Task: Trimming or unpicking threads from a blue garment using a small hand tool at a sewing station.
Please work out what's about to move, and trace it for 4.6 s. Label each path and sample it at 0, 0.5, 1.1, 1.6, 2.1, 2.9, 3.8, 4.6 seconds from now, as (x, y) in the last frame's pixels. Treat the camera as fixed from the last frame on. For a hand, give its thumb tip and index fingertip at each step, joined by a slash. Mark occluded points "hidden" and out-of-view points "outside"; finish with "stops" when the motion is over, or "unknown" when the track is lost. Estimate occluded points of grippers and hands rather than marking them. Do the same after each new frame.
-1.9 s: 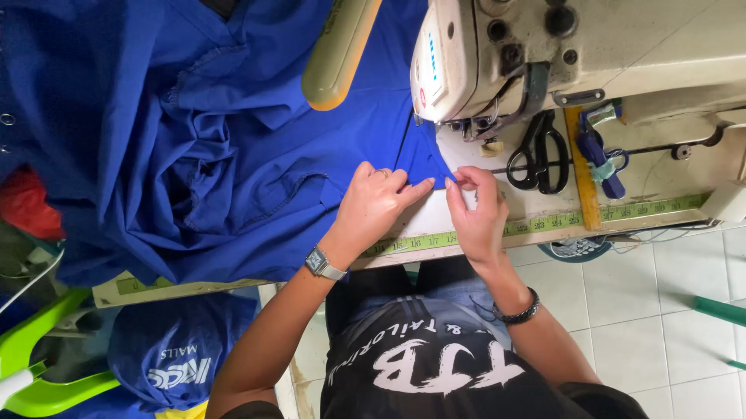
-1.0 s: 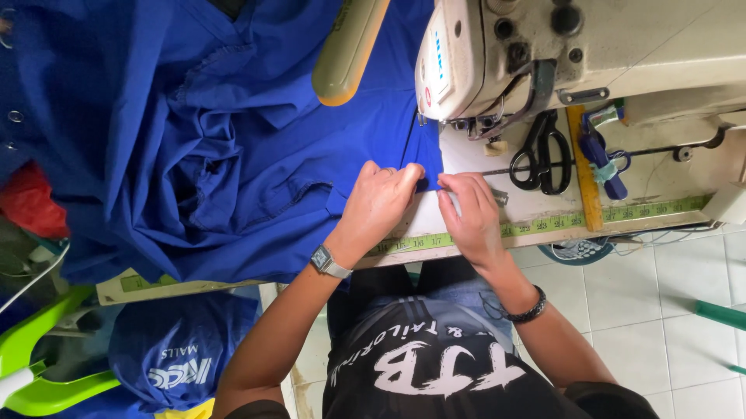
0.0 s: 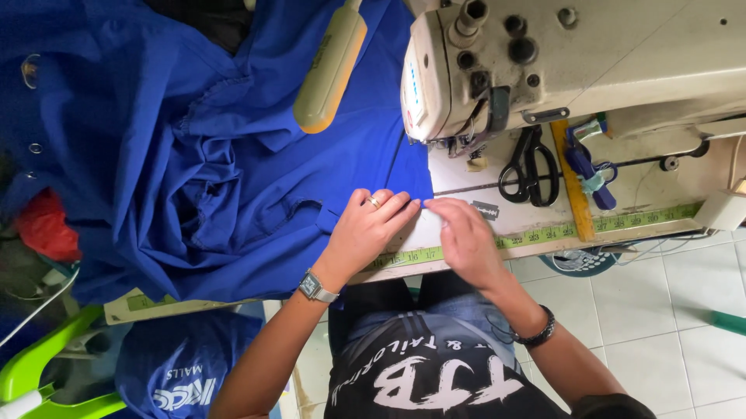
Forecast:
left hand: (408, 214)/(415, 204) (408, 215)/(417, 204) (413, 205)/(416, 203) (427, 188)/(422, 188) (425, 186)/(427, 187) (433, 187)/(423, 188) (415, 211)/(404, 209) (420, 198)/(407, 199)
right hand: (447, 223)/(426, 208) (434, 211)/(432, 197) (433, 200)/(430, 197) (434, 198)/(431, 190) (436, 193)/(433, 188) (443, 196)/(444, 186) (434, 202)/(434, 199) (431, 202)/(430, 198)

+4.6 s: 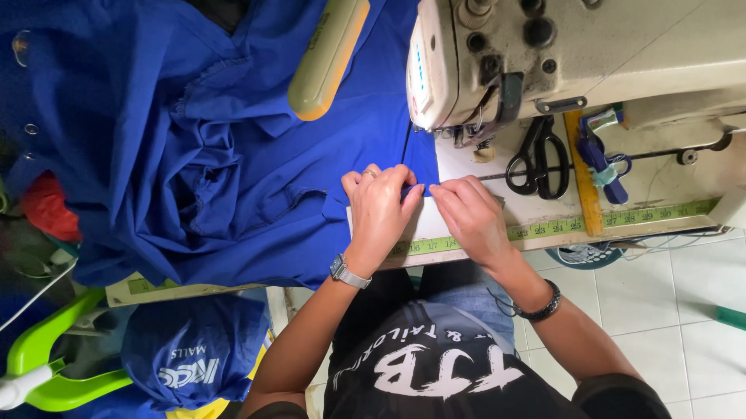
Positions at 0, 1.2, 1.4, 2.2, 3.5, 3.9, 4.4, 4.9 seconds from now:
left hand: (422, 188)/(409, 189) (435, 189)/(420, 194) (437, 190)/(421, 194) (426, 201)/(416, 202) (426, 215)/(432, 194) (421, 215)/(430, 198) (418, 213)/(429, 198) (411, 210)/(417, 202)
right hand: (434, 192)/(433, 189) (471, 194)/(444, 189) (471, 194)/(447, 188) (436, 220)/(426, 185) (439, 213)/(432, 196) (433, 152)/(441, 144) (439, 220)/(432, 178) (443, 228)/(430, 195)

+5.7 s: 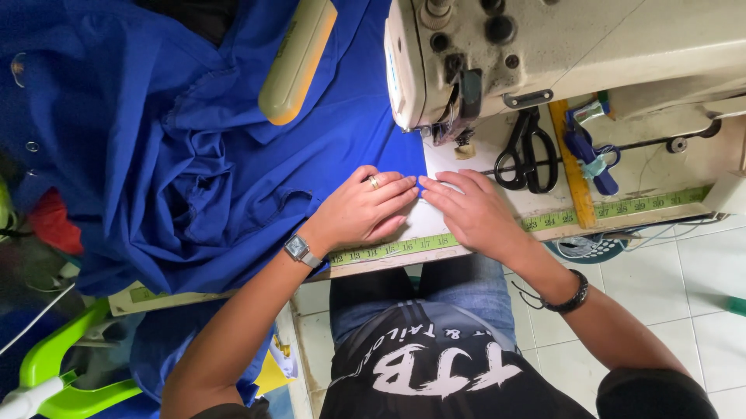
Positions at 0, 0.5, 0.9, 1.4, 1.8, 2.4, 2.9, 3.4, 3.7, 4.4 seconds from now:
left hand: (407, 216)/(417, 192) (400, 212)/(417, 194) (395, 209)/(415, 194) (392, 213)/(412, 197) (390, 211)/(411, 195) (388, 201)/(407, 185) (389, 200)/(409, 185) (388, 196)/(410, 184) (390, 197)/(411, 185) (387, 196)/(400, 184)
right hand: (443, 206)/(420, 191) (445, 137)/(444, 123) (423, 140)/(429, 124) (426, 146)/(402, 130) (442, 124)/(432, 120) (457, 128)/(449, 125) (489, 149)/(481, 145) (666, 137)/(657, 129) (657, 143)/(682, 112) (426, 199)/(409, 176)

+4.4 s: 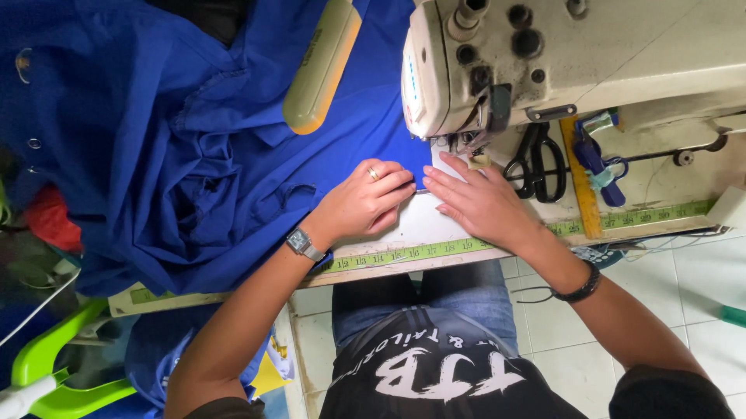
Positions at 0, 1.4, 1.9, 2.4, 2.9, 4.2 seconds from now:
blue garment: (219, 151) (214, 138) (213, 134) (216, 134) (214, 136) (205, 137)
blue thread snips: (599, 172) (599, 172) (599, 172) (599, 172) (599, 172) (512, 231)
left hand: (400, 202)/(412, 190) (390, 176)/(414, 166) (389, 151)/(409, 142) (387, 141)/(401, 136) (385, 143)/(401, 132) (336, 140)/(333, 132)
right hand: (437, 206)/(421, 182) (437, 181)/(419, 158) (434, 152)/(441, 136) (664, 139)/(656, 125) (697, 140)/(709, 116) (508, 256)/(505, 219)

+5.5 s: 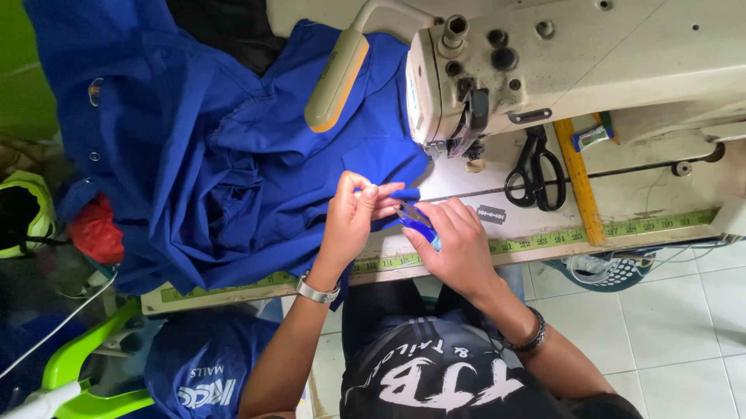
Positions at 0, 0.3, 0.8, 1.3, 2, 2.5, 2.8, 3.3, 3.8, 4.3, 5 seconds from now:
blue garment: (239, 163) (235, 161) (235, 161) (233, 160) (246, 168) (242, 180) (232, 179) (229, 184) (232, 190) (235, 187) (237, 182)
blue thread snips: (420, 226) (439, 225) (398, 233) (401, 207) (472, 224) (431, 244) (389, 204) (369, 207) (369, 204) (371, 207) (403, 251)
left hand: (374, 187)/(373, 191) (369, 195)/(370, 204) (336, 210)/(335, 216) (340, 225)/(347, 237) (412, 310)/(417, 284) (360, 259)/(362, 254) (326, 252)/(330, 266) (337, 243)/(336, 243) (319, 254)/(317, 275) (263, 258)/(269, 260) (346, 243)/(355, 241)
right hand: (405, 230)/(416, 206) (425, 225)/(438, 205) (386, 240)/(389, 214) (388, 211)/(392, 194) (461, 230)/(460, 210) (434, 255)/(415, 237) (384, 186)/(377, 193) (363, 203)/(359, 197) (366, 203)/(360, 200) (367, 207)/(364, 206) (398, 258)/(395, 232)

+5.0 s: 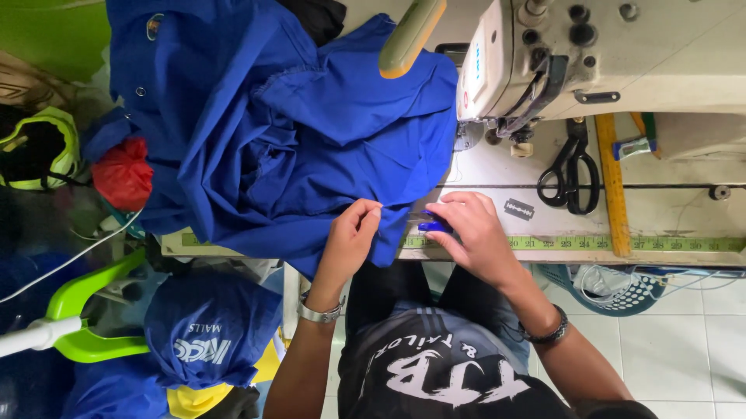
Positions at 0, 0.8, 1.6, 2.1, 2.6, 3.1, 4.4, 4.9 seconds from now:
blue garment: (282, 133) (280, 134) (281, 137) (282, 135) (283, 136) (284, 135) (297, 142) (297, 139)
blue thread snips: (434, 226) (426, 222) (444, 244) (453, 244) (438, 233) (436, 236) (502, 279) (478, 292)
left hand: (376, 212)/(385, 212) (383, 212)/(393, 213) (405, 219)/(406, 212) (400, 220)/(402, 215) (403, 221)/(405, 216) (404, 225)/(408, 224) (430, 231)/(442, 224) (466, 222)/(469, 211)
right hand: (428, 232)/(429, 207) (421, 229)/(419, 208) (420, 236)/(423, 241) (449, 252)/(446, 236) (425, 243)/(440, 222) (422, 244)/(434, 223) (479, 270)/(479, 256) (464, 299)/(464, 275)

